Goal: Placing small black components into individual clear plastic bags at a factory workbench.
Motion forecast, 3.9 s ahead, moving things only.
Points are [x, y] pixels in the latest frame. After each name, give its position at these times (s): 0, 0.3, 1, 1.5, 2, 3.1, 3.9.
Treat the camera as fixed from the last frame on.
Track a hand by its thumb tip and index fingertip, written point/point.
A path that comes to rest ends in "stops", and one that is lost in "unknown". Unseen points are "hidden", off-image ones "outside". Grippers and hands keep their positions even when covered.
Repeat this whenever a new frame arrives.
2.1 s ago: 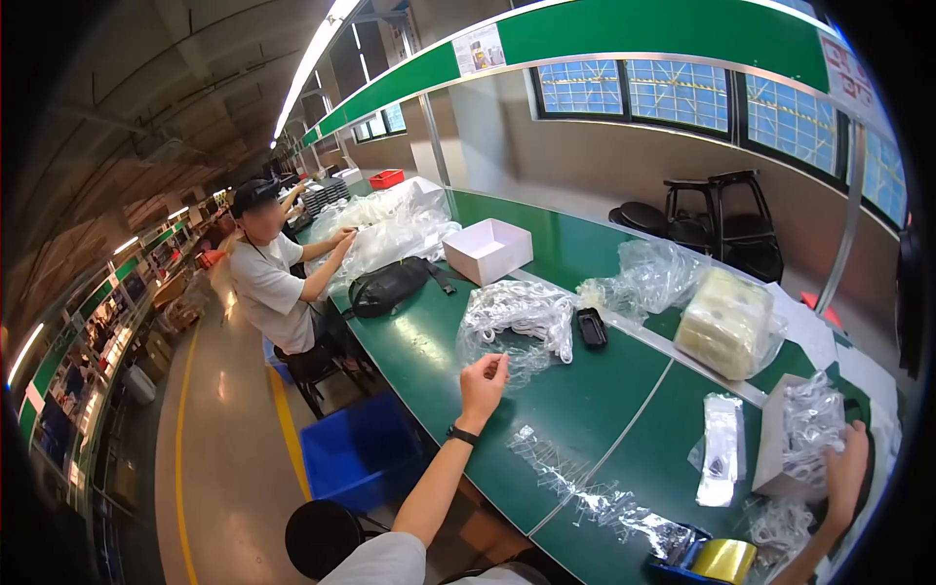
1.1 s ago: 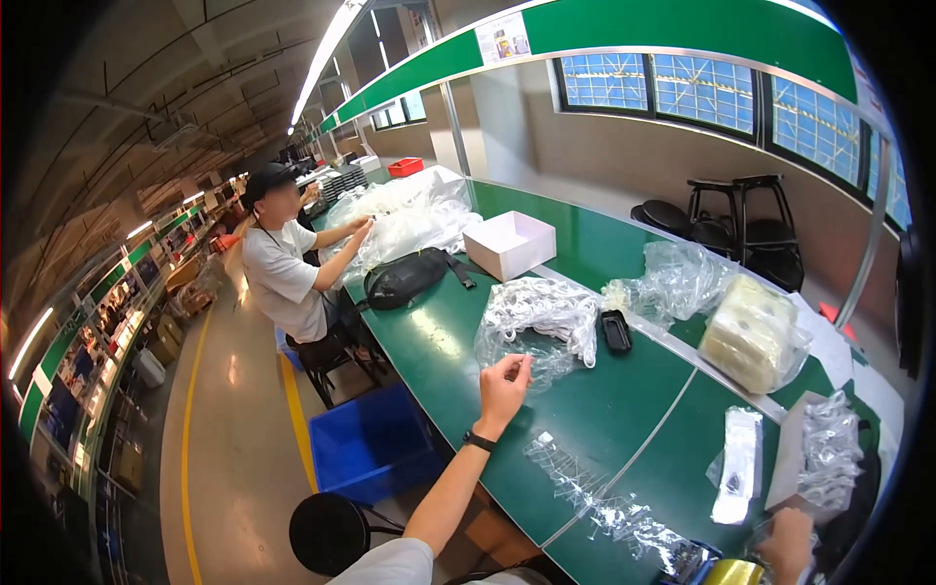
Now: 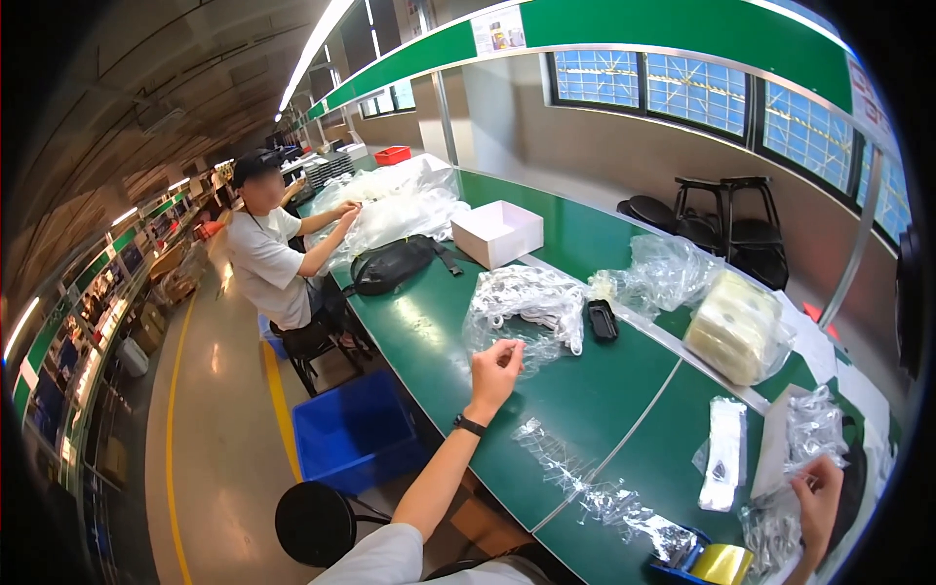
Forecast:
small clear bag with coiled white cable: [775, 500] [764, 484] [693, 406] [647, 390] [646, 379] [635, 396] [637, 402]
left hand: [522, 344]/[522, 348] [527, 347]/[526, 351] [625, 381]/[626, 346] [649, 362]/[656, 354] [640, 358]/[649, 356] [643, 369]/[646, 363] [644, 382]/[643, 371]
right hand: [795, 488]/[809, 477] [789, 465]/[801, 462] [716, 380]/[729, 378] [672, 352]/[672, 359] [669, 346]/[671, 354] [656, 377]/[659, 367] [658, 384]/[660, 381]

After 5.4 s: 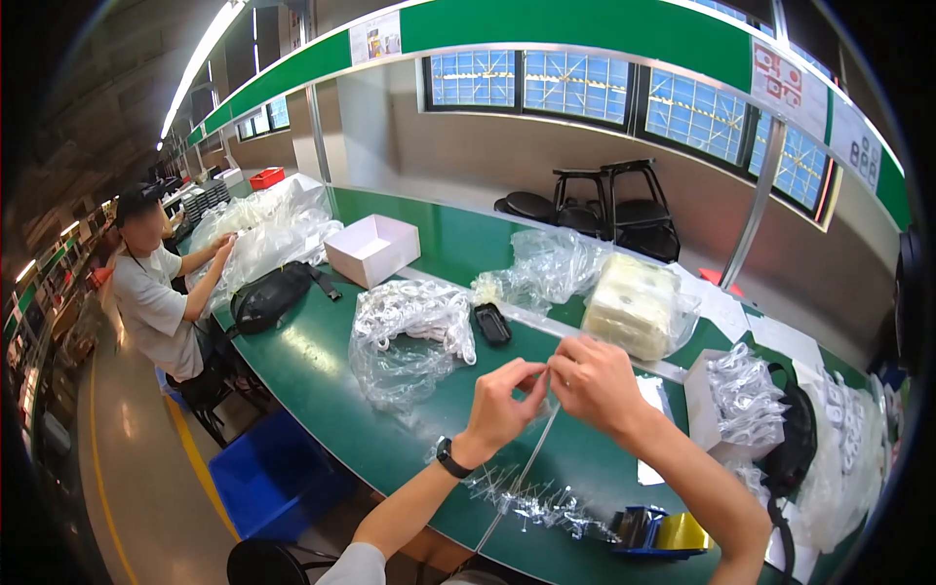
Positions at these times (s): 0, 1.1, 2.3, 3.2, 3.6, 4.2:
small clear bag with coiled white cable: [546, 402] [529, 394] [499, 371] [504, 375] [510, 375] [516, 377]
left hand: [546, 377]/[545, 369] [523, 361]/[527, 361] [486, 335]/[492, 333] [494, 336]/[499, 334] [501, 340]/[505, 339] [508, 344]/[513, 344]
right hand: [554, 376]/[561, 375] [641, 379]/[632, 381] [598, 467]/[602, 464] [541, 503]/[539, 497] [539, 507]/[538, 499] [534, 526]/[529, 498]

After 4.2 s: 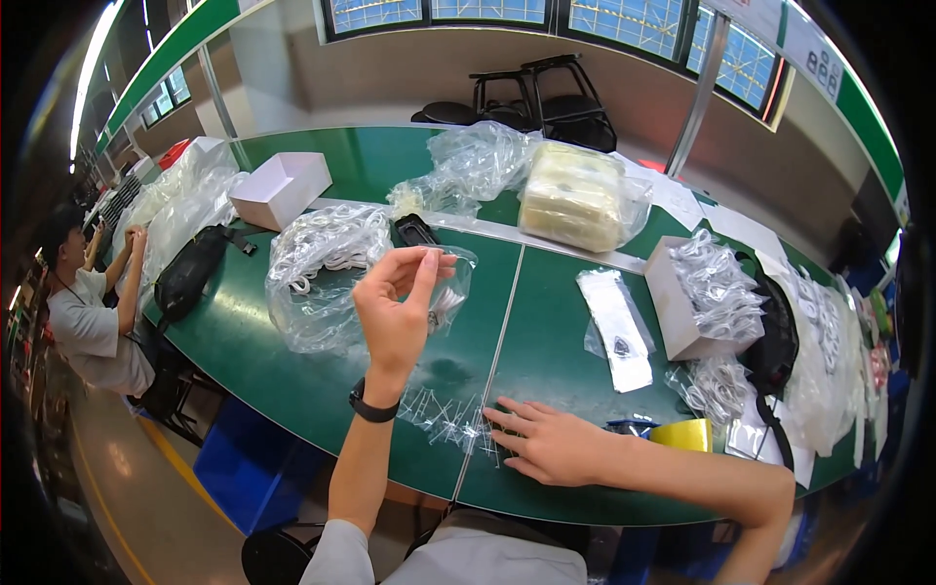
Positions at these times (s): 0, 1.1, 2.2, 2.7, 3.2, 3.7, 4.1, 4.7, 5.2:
small clear bag with coiled white cable: [449, 294] [503, 299] [509, 309] [512, 316] [532, 375] [535, 360] [527, 356] [553, 372] [731, 284]
left hand: [432, 255]/[438, 254] [461, 271]/[471, 259] [474, 278]/[483, 274] [479, 287]/[487, 275] [476, 348]/[502, 343] [499, 337]/[493, 297] [515, 337]/[523, 325] [536, 356]/[537, 318] [533, 327]/[529, 284]
right hand: [511, 460]/[498, 429] [518, 275]/[507, 272] [537, 270]/[526, 265] [539, 275]/[527, 271] [581, 342]/[559, 335] [556, 334]/[549, 307] [549, 328]/[546, 306] [550, 381]/[545, 353] [729, 300]/[736, 281]

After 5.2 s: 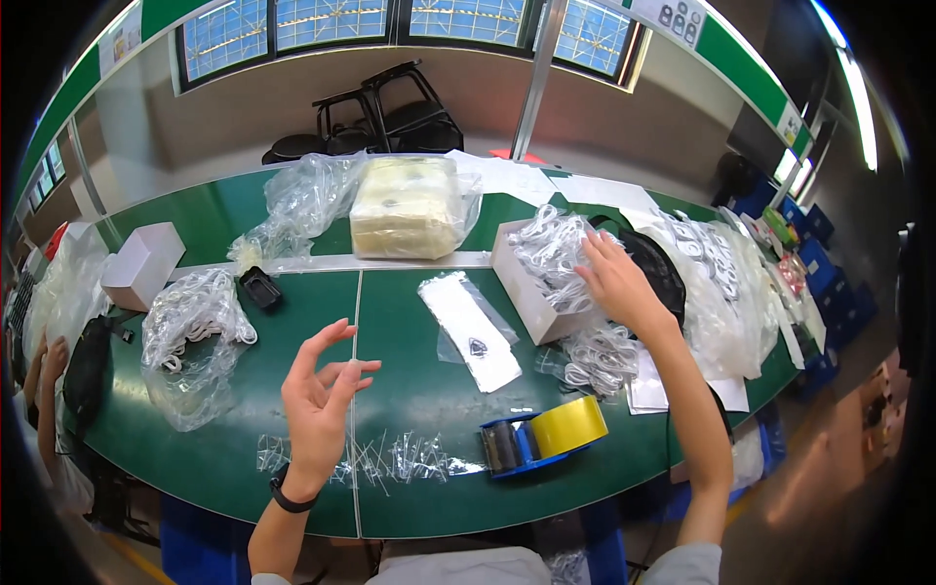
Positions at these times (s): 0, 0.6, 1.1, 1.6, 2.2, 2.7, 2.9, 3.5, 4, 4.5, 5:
small clear bag with coiled white cable: hidden [569, 363] [399, 307] [247, 286] [303, 315] [328, 413] [367, 394] [301, 276] [307, 269] [330, 286] [342, 294]
left hand: [353, 361]/[342, 319] [352, 362]/[351, 329] [323, 348]/[317, 297] [213, 261]/[226, 251] [296, 245]/[306, 247] [243, 221]/[261, 231] [216, 216]/[239, 229] [289, 240]/[300, 232] [296, 227]/[308, 214] [331, 248]/[339, 228] [339, 252]/[352, 244]
right hand: [582, 268]/[586, 247] [566, 385]/[573, 360] [347, 319]/[363, 284] [230, 292]/[249, 269] [333, 211]/[334, 211] [327, 379]/[314, 360] [326, 406]/[322, 390] [308, 260]/[322, 250] [306, 259]/[322, 244] [345, 236]/[349, 212] [359, 232]/[367, 233]

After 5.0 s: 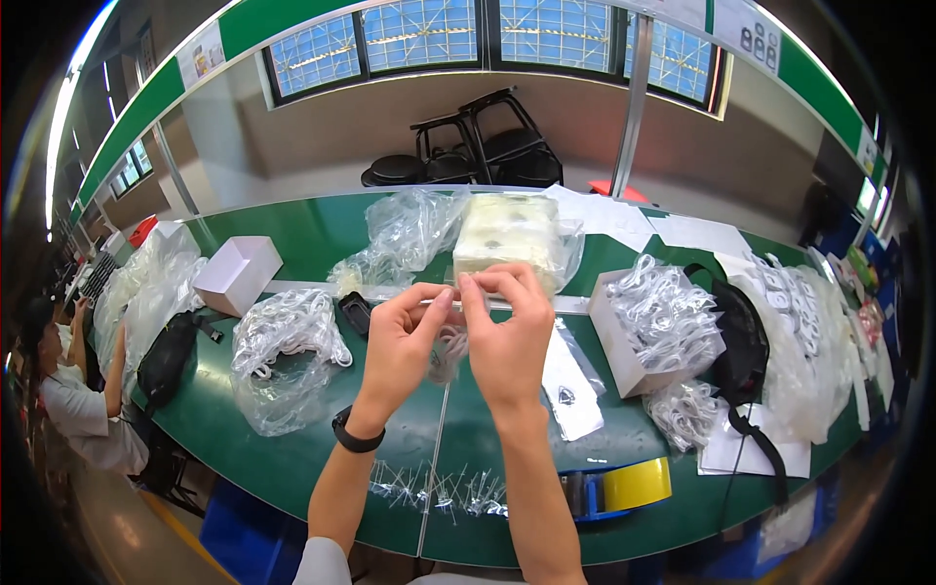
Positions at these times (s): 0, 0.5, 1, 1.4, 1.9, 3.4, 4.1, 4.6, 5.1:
small clear bag with coiled white cable: [449, 345] [438, 339] [440, 346] [431, 344] [442, 356] [449, 350] [446, 349] [471, 362] [491, 364]
left hand: [448, 300]/[460, 291] [436, 291]/[447, 287] [442, 319]/[439, 311] [439, 326]/[438, 314] [446, 331]/[446, 324] [449, 302]/[459, 298] [449, 302]/[457, 299] [461, 316]/[474, 305] [463, 312]/[477, 300]
right hand: [468, 284]/[476, 285] [450, 295]/[449, 278] [450, 307]/[452, 301] [453, 314]/[454, 309] [460, 313]/[464, 315] [531, 516]/[527, 508] [539, 514]/[529, 504] [507, 342]/[505, 328] [533, 321]/[529, 316]

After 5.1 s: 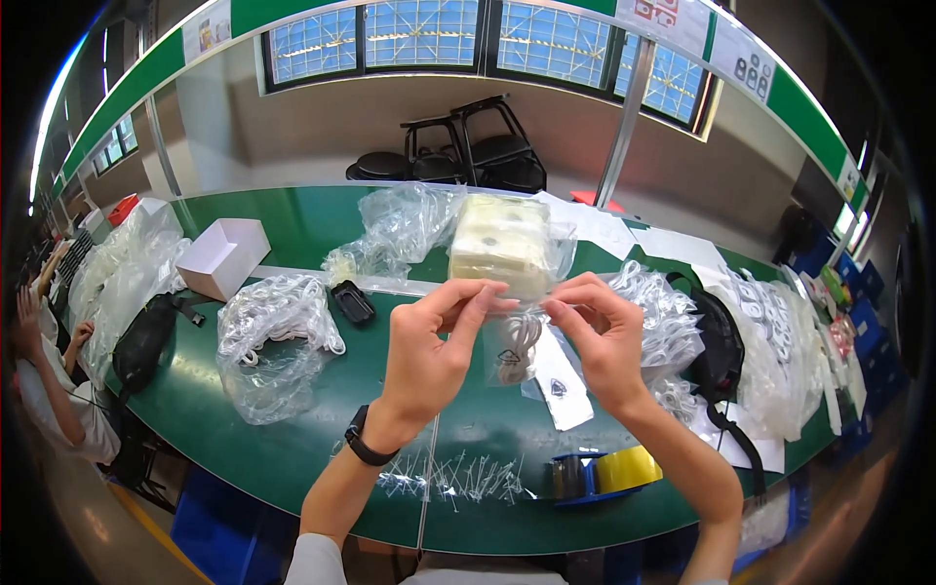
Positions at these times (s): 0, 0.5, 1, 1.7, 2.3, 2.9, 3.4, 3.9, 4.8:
small clear bag with coiled white cable: [518, 344] [534, 339] [483, 348] [485, 388] [497, 392] [479, 381] [469, 333] [456, 355] [475, 393]
left hand: [489, 295]/[500, 287] [502, 311]/[506, 294] [453, 309]/[465, 276] [445, 363]/[468, 342] [454, 371]/[474, 354] [474, 361]/[475, 337] [477, 324]/[457, 256] [465, 319]/[467, 303] [478, 371]/[472, 360]
right hand: [549, 309]/[545, 304] [560, 301]/[556, 297] [534, 303]/[530, 289] [532, 327]/[534, 331] [541, 332]/[543, 336] [525, 336]/[524, 329] [504, 301]/[499, 269] [483, 324]/[487, 309] [510, 369]/[517, 374]

